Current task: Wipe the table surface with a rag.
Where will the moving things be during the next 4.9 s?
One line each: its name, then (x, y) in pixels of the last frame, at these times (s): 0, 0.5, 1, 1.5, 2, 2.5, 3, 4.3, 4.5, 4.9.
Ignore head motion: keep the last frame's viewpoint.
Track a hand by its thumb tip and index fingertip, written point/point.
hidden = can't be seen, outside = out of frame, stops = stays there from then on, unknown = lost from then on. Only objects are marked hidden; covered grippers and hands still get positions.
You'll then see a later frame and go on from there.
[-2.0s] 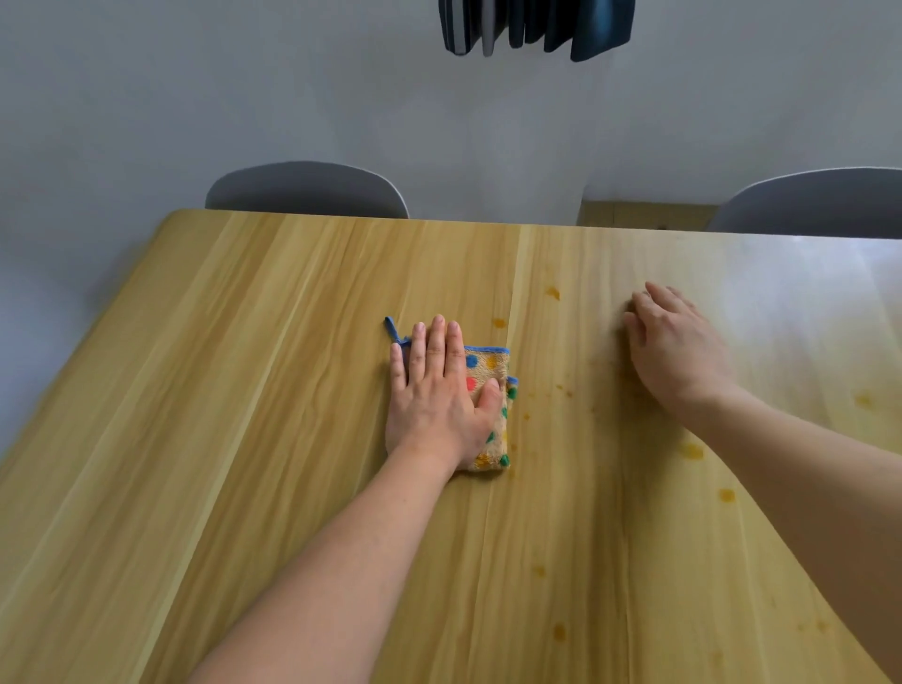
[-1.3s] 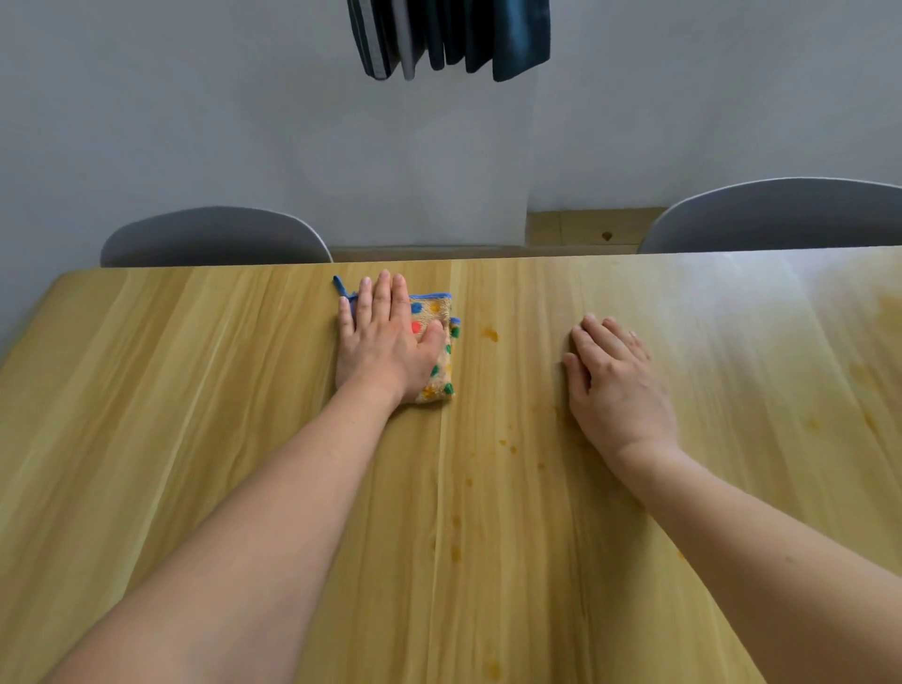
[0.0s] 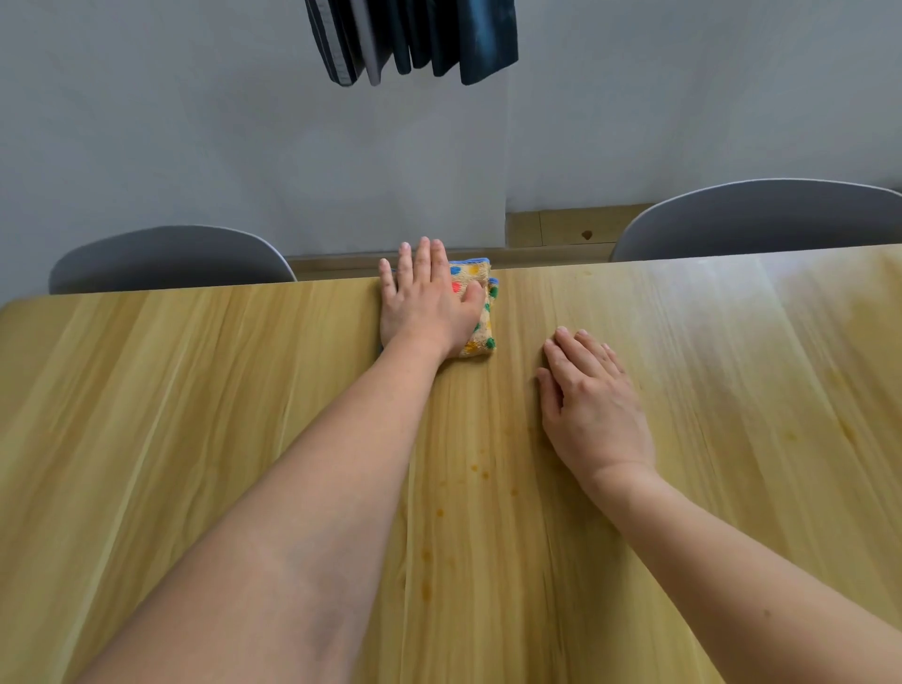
polka-dot rag with blue trim: (441, 307) (440, 321) (436, 363) (430, 427) (422, 518) (416, 625) outside outside outside outside
left hand: (469, 279)/(430, 237) (472, 293)/(431, 250) (470, 337)/(426, 287) (466, 397)/(419, 340) (463, 487)/(408, 419) (462, 587)/(400, 506) outside/(393, 607) outside outside outside
right hand: (548, 374)/(554, 347) (548, 371)/(553, 343) (547, 371)/(551, 343) (552, 441)/(559, 383) (555, 664)/(559, 523) outside/(595, 589) outside/(599, 561) outside outside outside

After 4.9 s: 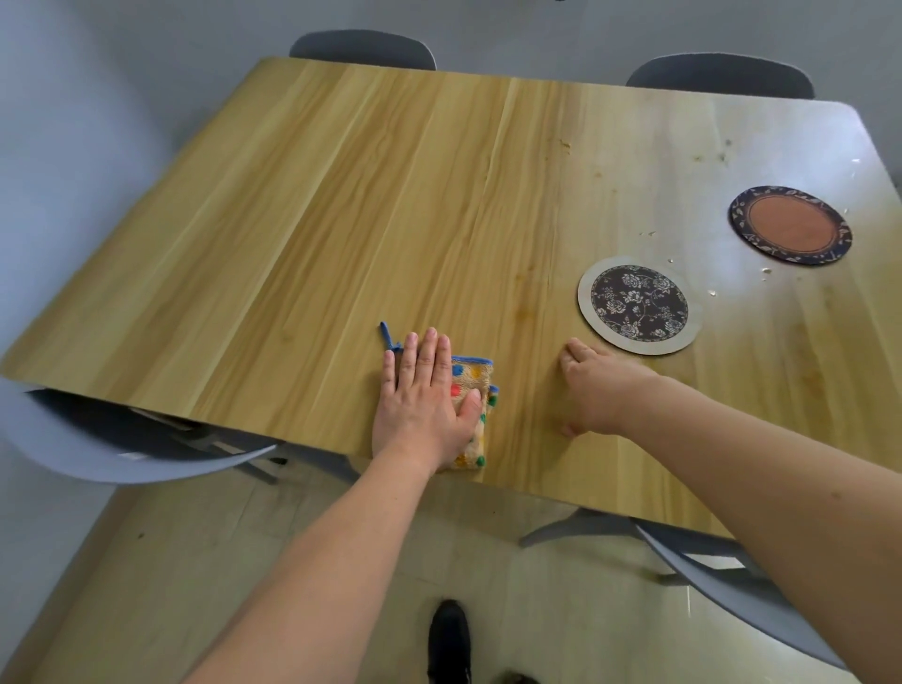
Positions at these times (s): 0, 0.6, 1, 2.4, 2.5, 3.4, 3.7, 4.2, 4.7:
polka-dot rag with blue trim: (437, 412) (465, 431) (472, 425) (507, 257) (510, 251) (515, 190) (518, 171) (522, 141) (526, 116)
left hand: (471, 385)/(435, 330) (501, 405)/(462, 349) (511, 396)/(470, 340) (538, 234)/(507, 194) (538, 229)/(508, 189) (542, 171)/(514, 136) (544, 151)/(518, 118) (548, 122)/(522, 93) (550, 97)/(526, 72)
right hand: (561, 430)/(561, 341) (561, 429)/(561, 343) (565, 383)/(569, 369) (602, 202)/(613, 178) (597, 205)/(614, 167) (619, 128)/(622, 134) (617, 112)/(621, 108) stops

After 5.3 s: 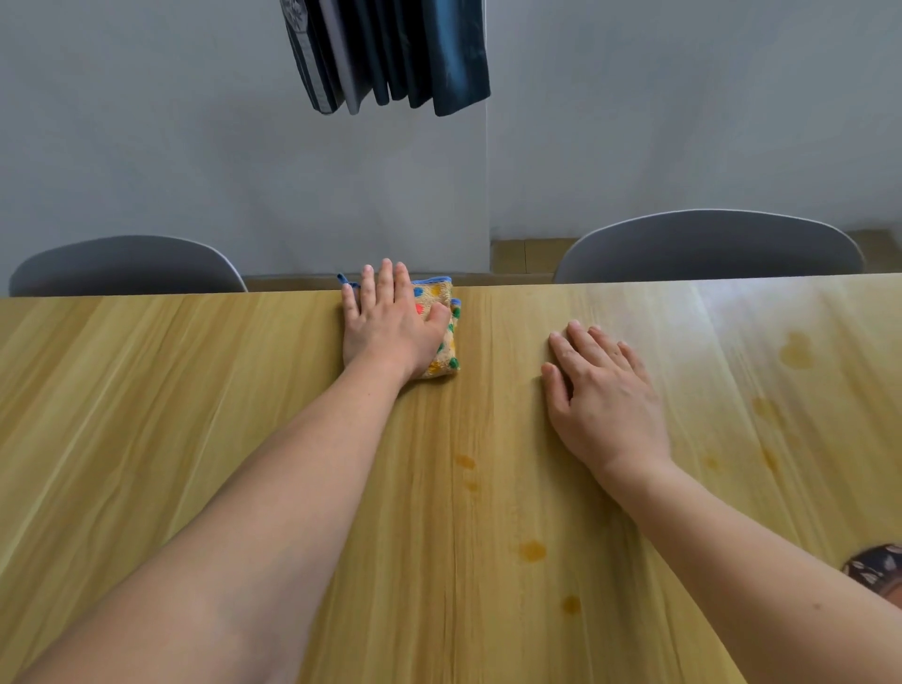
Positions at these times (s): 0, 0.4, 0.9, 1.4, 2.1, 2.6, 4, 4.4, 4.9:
polka-dot rag with blue trim: (403, 327) (494, 322) (497, 323) (498, 328) (495, 376) (491, 439) outside outside outside
left hand: (432, 300)/(393, 261) (527, 294)/(485, 251) (532, 288)/(505, 250) (537, 294)/(508, 259) (538, 351)/(501, 298) (544, 416)/(500, 352) outside/(515, 573) outside outside
right hand: (550, 364)/(557, 328) (591, 358)/(604, 322) (590, 360)/(603, 321) (592, 362)/(603, 323) (598, 384)/(593, 337) outside/(651, 513) outside/(703, 622) outside outside

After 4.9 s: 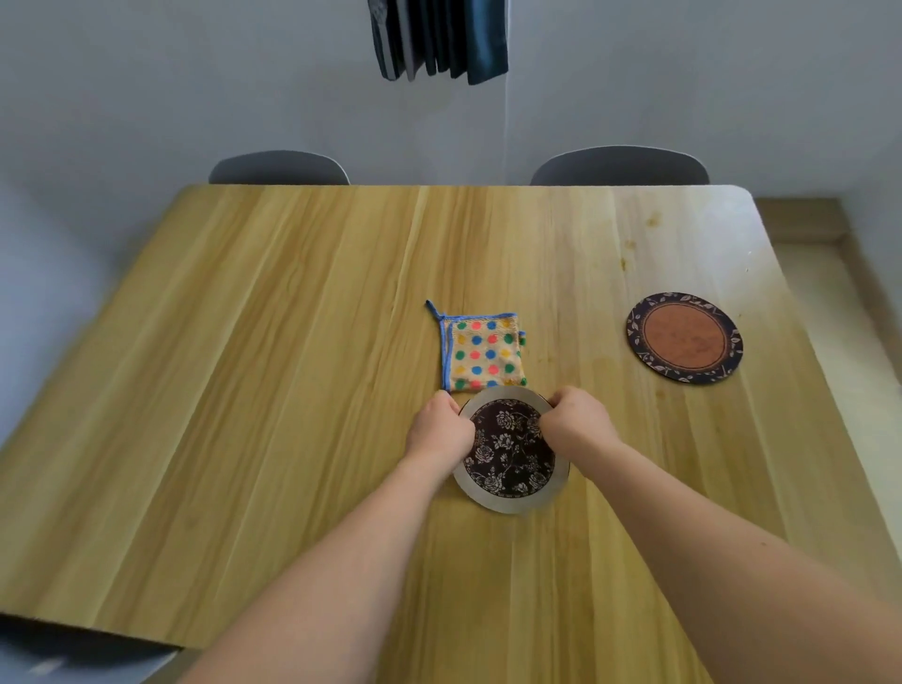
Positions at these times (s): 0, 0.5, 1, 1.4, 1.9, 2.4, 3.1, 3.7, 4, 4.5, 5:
polka-dot rag with blue trim: (482, 353) (482, 353) (482, 353) (474, 352) (479, 354) (479, 352) (476, 388) (470, 426) (463, 462) (456, 540) (454, 620)
round black floral mat with white rim: (509, 448) (316, 416) (284, 429) (278, 424) stops
left hand: (455, 418)/(457, 416) (263, 384)/(265, 382) (277, 359)/(272, 351) (474, 317)/(459, 290) (519, 338)/(497, 305) (518, 341)/(498, 307) (515, 378)/(497, 340) (512, 416)/(491, 374) (506, 454)/(486, 408) (503, 537)/(479, 481) (504, 619)/(475, 556)
right hand: (555, 415)/(546, 409) (350, 392)/(343, 391) (376, 370)/(384, 361) (545, 380)/(551, 361) (557, 422)/(570, 395) (555, 418)/(571, 389) (552, 419)/(568, 387) (553, 420)/(567, 387) (551, 443)/(563, 401) (563, 559)/(580, 490) (563, 566)/(586, 507)

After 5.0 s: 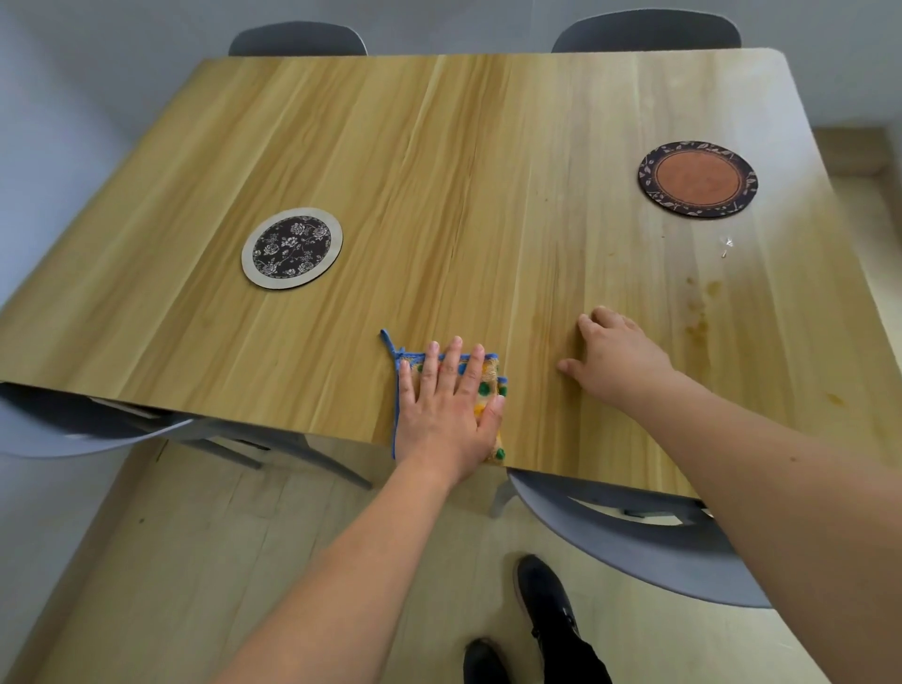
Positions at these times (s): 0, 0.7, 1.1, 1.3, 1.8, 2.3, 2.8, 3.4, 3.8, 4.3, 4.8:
polka-dot rag with blue trim: (450, 408) (534, 403) (543, 324) (546, 294) (547, 234) (549, 199) (549, 161) (555, 111) (556, 83) (557, 77) (589, 77)
left hand: (496, 391)/(472, 341) (588, 392)/(563, 334) (590, 311)/(566, 262) (590, 282)/(568, 235) (588, 223)/(566, 182) (586, 188)/(565, 152) (585, 149)/(568, 117) (586, 99)/(571, 72) (586, 70)/(572, 45) (588, 65)/(579, 42) (622, 61)/(614, 40)
right hand: (557, 358)/(583, 316) (628, 288)/(629, 272) (623, 238)/(620, 224) (625, 213)/(621, 201) (624, 172)/(624, 149) (612, 183)/(615, 172) (630, 114)/(622, 114) (637, 91)/(646, 62) (634, 95)/(647, 77) (632, 100)/(643, 72) (652, 102)/(663, 68)

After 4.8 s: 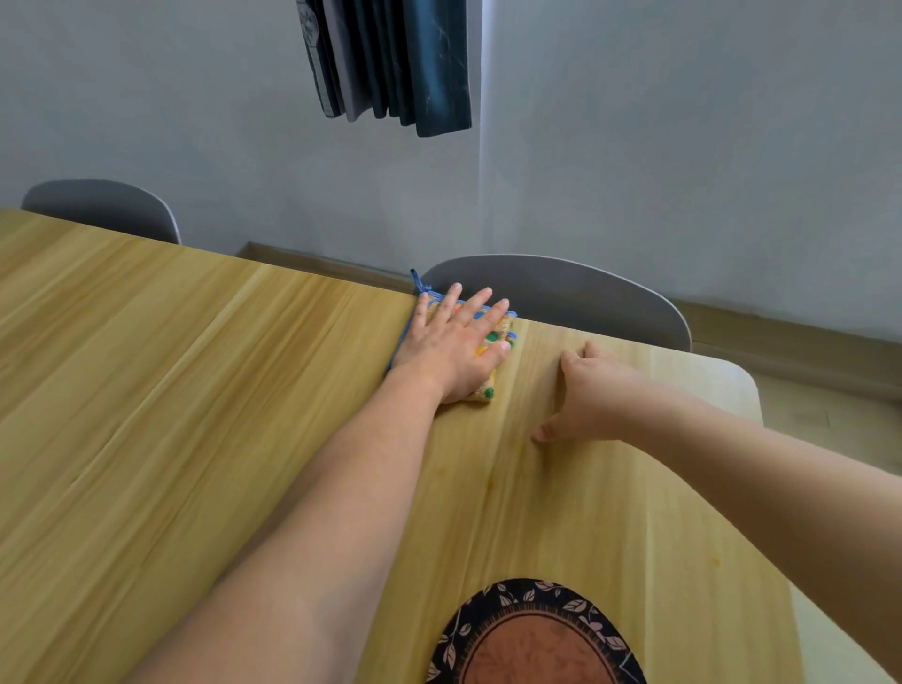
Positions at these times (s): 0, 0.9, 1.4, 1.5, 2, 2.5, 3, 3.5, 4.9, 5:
polka-dot rag with blue trim: (452, 350) (475, 365) (448, 430) (441, 445) (410, 526) (398, 561) (366, 579) (366, 579) (405, 546) (400, 546)
round terracotta mat with dark leaf-pattern rim: (536, 659) (536, 659) (536, 659) (536, 659) (536, 659) outside (98, 666) outside outside outside
left hand: (502, 338)/(502, 296) (525, 360)/(523, 314) (503, 427)/(501, 371) (498, 443)/(496, 384) (472, 529)/(470, 455) (406, 560)/(428, 518) (20, 598)/(29, 622) outside (475, 513)/(474, 450) (480, 528)/(476, 460)
right hand: (529, 435)/(566, 358) (536, 441)/(576, 357) (533, 498)/(556, 446) (530, 525)/(554, 464) (509, 656)/(530, 557) (554, 633)/(512, 571) (175, 558)/(199, 527) outside (530, 624)/(556, 548) (532, 624)/(558, 549)

